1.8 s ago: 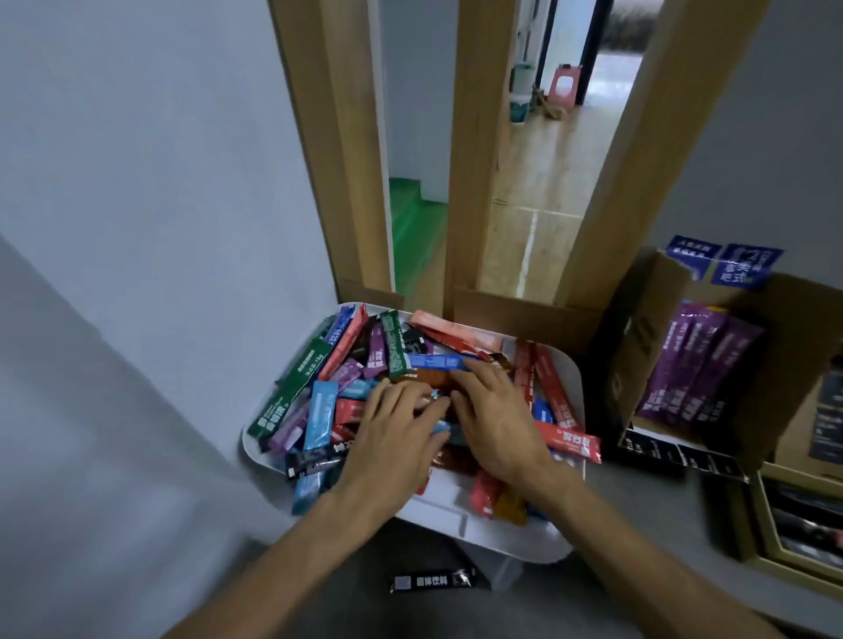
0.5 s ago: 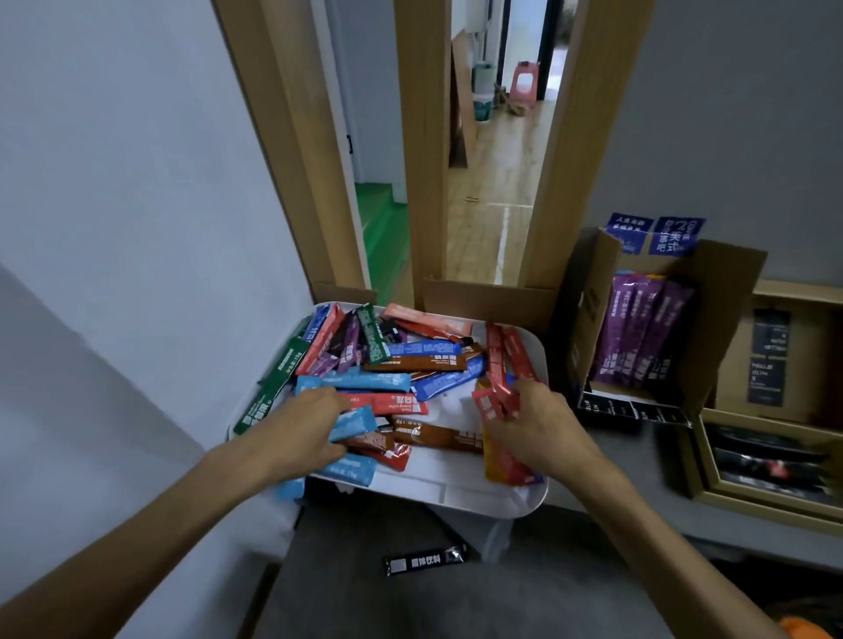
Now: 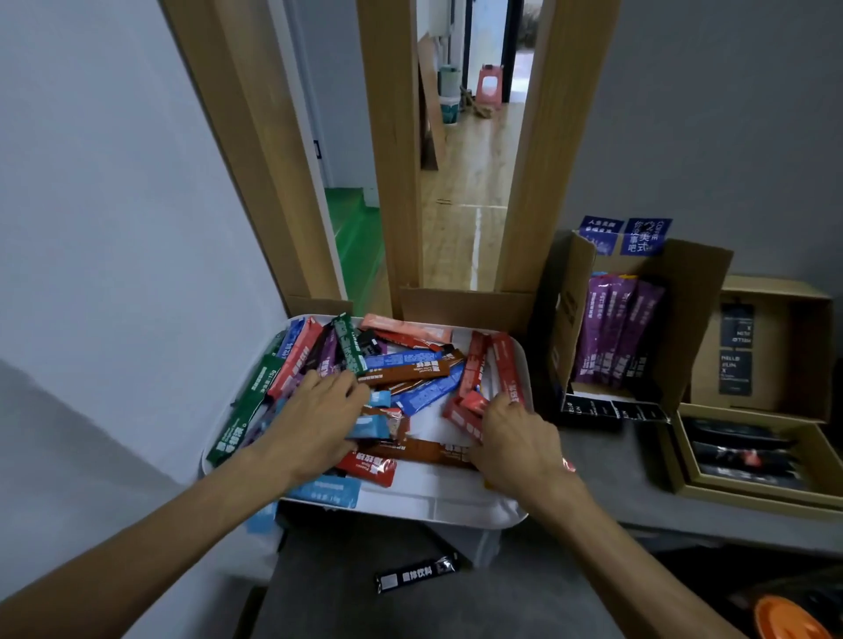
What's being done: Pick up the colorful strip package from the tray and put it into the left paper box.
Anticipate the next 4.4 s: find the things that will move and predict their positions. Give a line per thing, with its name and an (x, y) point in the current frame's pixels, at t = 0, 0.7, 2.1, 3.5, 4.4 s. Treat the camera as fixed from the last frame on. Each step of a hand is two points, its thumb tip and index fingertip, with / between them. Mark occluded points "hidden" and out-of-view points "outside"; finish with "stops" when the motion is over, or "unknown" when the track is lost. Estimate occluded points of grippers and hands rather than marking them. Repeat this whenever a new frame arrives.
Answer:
light blue strip package: (369, 427) (388, 343) (679, 376) (691, 310) (685, 320)
brown strip package: hidden hidden hidden (677, 392) (712, 450)
black strip package: hidden (403, 309) (666, 385) (752, 343) (760, 377)
red strip package: hidden (536, 383) (698, 391) (781, 349) (789, 380)
yellow strip package: (494, 438) (513, 388) (671, 354) (721, 417) (760, 467)
dark blue strip package: hidden (554, 373) (710, 402) (717, 449) (774, 500)
red strip package: (474, 422) (532, 456) (686, 472) (750, 449) (802, 488)
left hand: (364, 440)/(372, 396) (440, 329)/(435, 335) (668, 305)/(682, 308) (670, 276)/(674, 267) (683, 260)/(684, 273)
right hand: (475, 440)/(494, 410) (494, 396)/(502, 374) (645, 420)/(658, 394) (723, 363)/(696, 358) (739, 415)/(745, 388)

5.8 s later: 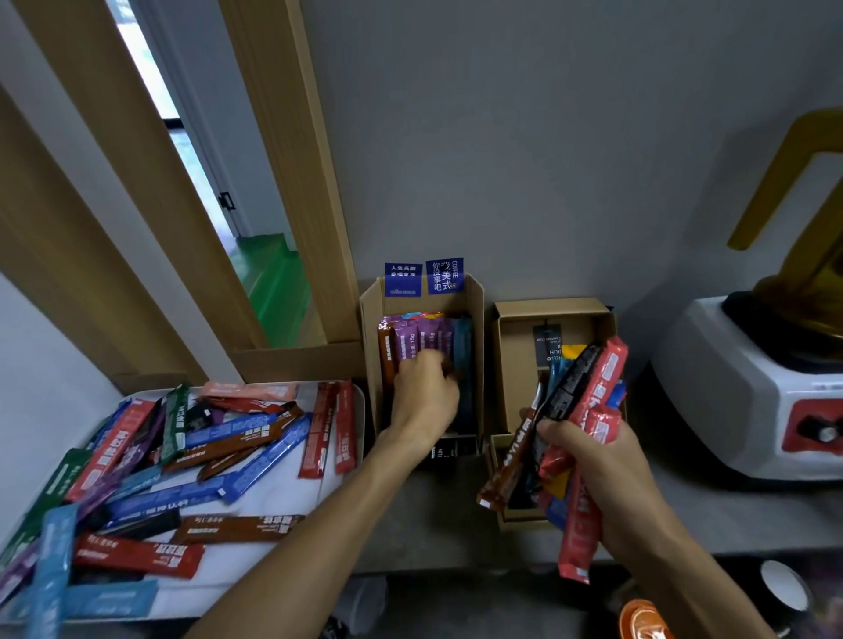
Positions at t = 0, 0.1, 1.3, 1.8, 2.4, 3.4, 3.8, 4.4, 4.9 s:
brown strip package: (511, 455) (514, 455) (446, 383) (390, 378) (441, 369) (443, 357) stops
black strip package: (564, 399) (564, 400) (559, 396) (588, 404) (577, 421) (476, 388) (467, 384) (471, 431) (410, 346)
red strip package: (590, 399) (590, 400) (586, 395) (616, 402) (603, 420) (552, 409) (555, 403) (557, 397) (601, 421)
light blue strip package: hidden hidden (552, 372) (580, 380) (565, 397) (522, 400) (530, 390) (527, 391) (569, 415)
yellow strip package: (558, 480) (557, 482) (548, 472) (580, 485) (578, 509) (539, 376) (546, 364) (544, 351) (588, 380)
dark blue strip package: (556, 511) (557, 512) (545, 503) (578, 518) (580, 542) (583, 404) (589, 398) (591, 395) (634, 419)
red strip package: (586, 498) (587, 500) (577, 491) (611, 507) (610, 529) (570, 515) (560, 503) (570, 494) (615, 520)
left hand: (452, 372)/(453, 358) (452, 371)/(452, 358) (434, 451)/(416, 453) (377, 366)/(372, 341) (440, 351)/(446, 319) (464, 327)/(465, 337) (433, 335)/(437, 343) (459, 432)/(469, 410) (421, 356)/(401, 346)
right hand: (538, 428)/(555, 399) (537, 431)/(552, 401) (537, 423)/(548, 391) (564, 434)/(568, 403) (556, 459)/(558, 424) (514, 445)/(518, 416) (511, 432)/(524, 409) (521, 436)/(534, 394) (559, 459)/(572, 423)

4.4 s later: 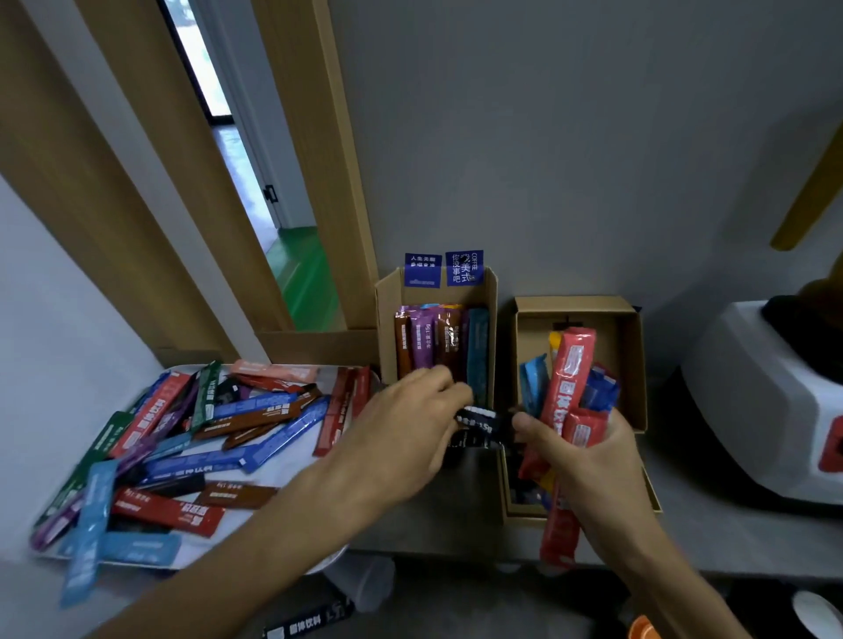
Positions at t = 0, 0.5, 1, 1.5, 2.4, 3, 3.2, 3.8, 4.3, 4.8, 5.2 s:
black strip package: (474, 420) (424, 336) (434, 337) stops
red strip package: (564, 393) (612, 420) (609, 420) (577, 410) (433, 379) (421, 389) (418, 396) (430, 349) (414, 331) (403, 339) (403, 339)
light blue strip package: (533, 385) (582, 410) (578, 413) (557, 404) (467, 429) (472, 406) (487, 408) (549, 387) (602, 417) (538, 394) (409, 375)
yellow strip package: (553, 345) (601, 378) (598, 380) (571, 395) (512, 427) (521, 421) (531, 423) (585, 399) (591, 418) (539, 393) (492, 421)
dark blue strip package: (599, 393) (647, 422) (646, 423) (607, 408) (547, 402) (558, 411) (571, 412) (622, 394) (628, 409) (571, 382) (521, 391)
red strip package: (570, 490) (619, 522) (618, 527) (601, 514) (533, 512) (518, 518) (527, 515) (593, 489) (624, 514) (568, 487) (522, 490)
left hand: (463, 421)/(475, 400) (435, 345)/(416, 335) (474, 371)/(442, 352) (489, 353)/(484, 349) (382, 350)/(397, 352) (378, 355)/(381, 350) (376, 361)/(378, 361) (434, 376)/(424, 360) (427, 382)/(416, 339) (496, 367)/(499, 366) (403, 329)/(407, 337)
right hand: (522, 428)/(543, 389) (563, 455)/(583, 422) (560, 452)/(583, 424) (532, 446)/(561, 404) (507, 403)/(478, 391) (473, 444)/(497, 409) (491, 433)/(509, 409) (547, 416)/(562, 392) (561, 456)/(556, 423) (512, 417)/(513, 393) (470, 404)/(459, 403)

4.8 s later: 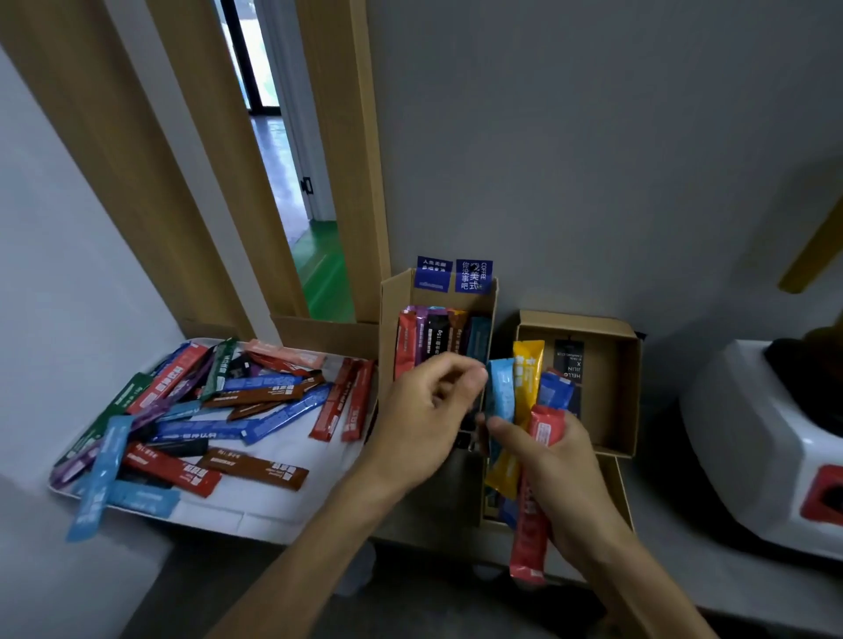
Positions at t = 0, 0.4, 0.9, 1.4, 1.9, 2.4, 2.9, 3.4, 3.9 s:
light blue strip package: (501, 395) (431, 373) (430, 385) (448, 384) (447, 347) (448, 330) (435, 341) stops
yellow strip package: (522, 402) (471, 422) (507, 367) (504, 354) (538, 380) (524, 392) (454, 378) (432, 384) (436, 384)
dark blue strip package: (553, 395) (505, 398) (552, 354) (547, 339) (580, 372) (566, 380) (489, 427) (524, 419) (533, 422)
red strip package: (536, 494) (492, 491) (514, 436) (513, 424) (546, 453) (536, 464) (496, 479) (545, 461) (552, 465)
left hand: (482, 372)/(487, 371) (399, 325)/(402, 333) (379, 386)/(380, 366) (440, 394)/(443, 378) (447, 366)/(438, 345) (429, 388)/(452, 331) (439, 326)/(444, 330) (378, 355)/(383, 352) (418, 396)/(420, 378)
right hand: (492, 421)/(497, 399) (455, 404)/(446, 402) (486, 375)/(486, 357) (485, 360)/(485, 347) (519, 388)/(520, 378) (507, 395)/(513, 391) (455, 406)/(454, 407) (483, 408)/(483, 397) (501, 390)/(492, 380)

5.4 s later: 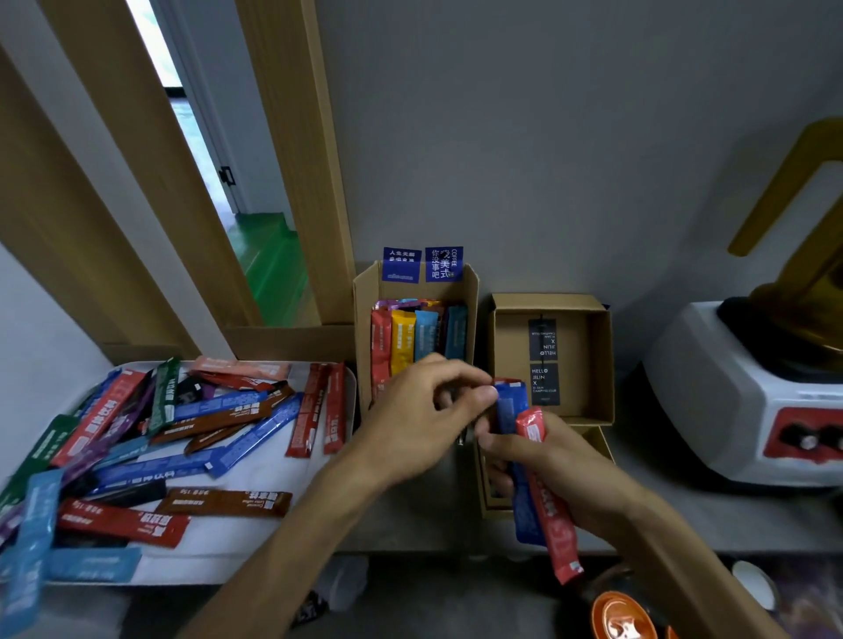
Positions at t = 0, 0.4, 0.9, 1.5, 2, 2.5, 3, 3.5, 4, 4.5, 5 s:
dark blue strip package: (518, 455) (483, 470) (406, 391) (408, 364) (427, 352) (454, 349) (446, 347) stops
red strip package: hidden hidden (490, 418) (515, 381) (534, 392) (540, 388) (449, 362) (421, 352) (449, 386) (421, 353) (435, 354)
red strip package: (548, 495) (517, 509) (489, 509) (496, 476) (513, 478) (526, 479) (502, 488) (490, 453) (513, 443) (512, 464) (529, 442)
left hand: (486, 389)/(491, 380) (477, 402)/(474, 397) (376, 315)/(397, 320) (372, 335)/(377, 321) (428, 349)/(430, 346) (451, 384)/(456, 348) (413, 308)/(422, 319) (376, 318)/(369, 304) (441, 388)/(445, 364) (436, 364)/(429, 362) (441, 378)/(436, 370)
right hand: (480, 437)/(478, 441) (443, 451)/(444, 460) (443, 440)/(434, 416) (453, 419)/(454, 400) (484, 410)/(485, 401) (495, 411)/(491, 417) (472, 409)/(443, 436) (462, 393)/(447, 371) (476, 395)/(463, 382) (485, 407)/(478, 407) (539, 363)/(530, 385)

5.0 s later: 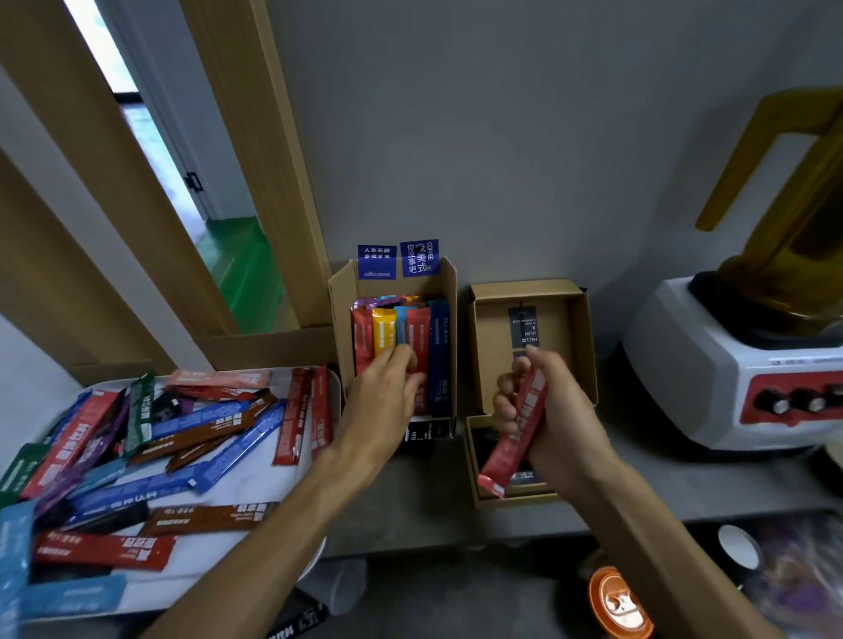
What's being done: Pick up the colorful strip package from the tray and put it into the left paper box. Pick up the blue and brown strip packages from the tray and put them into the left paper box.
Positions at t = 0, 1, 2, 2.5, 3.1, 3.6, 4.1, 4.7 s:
red strip package: (515, 430) (367, 360) (361, 362) (360, 352) (366, 361) stops
light blue strip package: (12, 569) (12, 569) (12, 569) (12, 569) (12, 569) (1, 531) (53, 582) (80, 587)
brown strip package: (188, 436) (188, 436) (188, 436) (188, 436) (188, 436) (157, 448) (212, 434) (218, 456)
dark blue strip package: (238, 447) (238, 447) (238, 447) (238, 447) (238, 447) (238, 447) (252, 458) (257, 470)
left hand: (425, 373)/(420, 365) (331, 430)/(336, 413) (335, 333)/(334, 320) (359, 322)/(321, 308) (273, 388)/(266, 400) (27, 550)/outside (71, 592)/(109, 516) (71, 582)/(108, 541)
right hand: (520, 350)/(512, 372) (388, 313)/(389, 301) (370, 368)/(370, 358) (361, 401)/(371, 392) (355, 431)/(351, 422) (220, 458)/(177, 415) (242, 438)/(223, 424) (237, 471)/(215, 440)

